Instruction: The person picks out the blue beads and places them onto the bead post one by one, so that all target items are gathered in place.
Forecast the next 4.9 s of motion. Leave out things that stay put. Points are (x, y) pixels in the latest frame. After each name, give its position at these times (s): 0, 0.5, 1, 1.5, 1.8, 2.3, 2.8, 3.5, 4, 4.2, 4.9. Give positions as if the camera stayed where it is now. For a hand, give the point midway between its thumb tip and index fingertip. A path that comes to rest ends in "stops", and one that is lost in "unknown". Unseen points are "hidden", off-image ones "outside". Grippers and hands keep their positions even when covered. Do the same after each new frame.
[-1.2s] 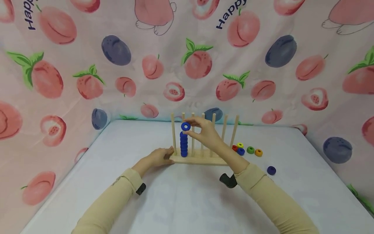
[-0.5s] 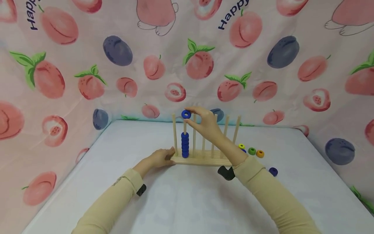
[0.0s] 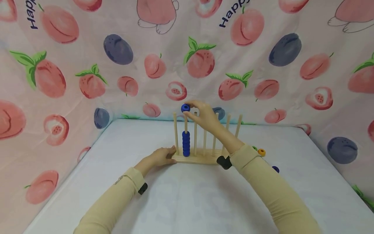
blue ring bead: (185, 108) (186, 108) (185, 112) (186, 130) stops
right hand: (186, 109) (185, 110) (184, 112) (185, 113) (186, 113) (190, 111) (195, 112) (207, 112) (223, 117) (229, 122) (244, 137)

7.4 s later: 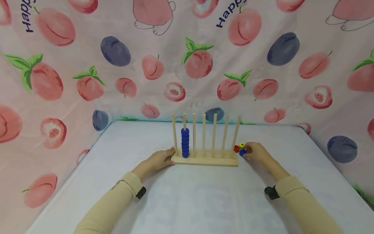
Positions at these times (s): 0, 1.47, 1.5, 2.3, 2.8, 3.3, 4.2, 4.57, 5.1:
blue ring bead: (243, 153) (244, 157) (243, 157) (230, 150) (221, 142) (213, 141) (207, 146) (202, 144) (194, 137)
right hand: (244, 153) (244, 158) (243, 158) (231, 152) (222, 143) (214, 141) (206, 147) (202, 146) (195, 139)

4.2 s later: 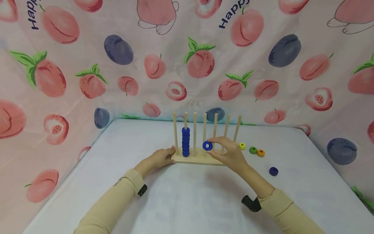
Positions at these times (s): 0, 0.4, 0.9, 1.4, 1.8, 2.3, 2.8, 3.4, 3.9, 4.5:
blue ring bead: (207, 146) (203, 144) (195, 136) (189, 131) (187, 124) (186, 118) (184, 110) (186, 110) (186, 125) (186, 125)
right hand: (207, 147) (203, 145) (196, 138) (190, 132) (189, 125) (186, 119) (186, 109) stops

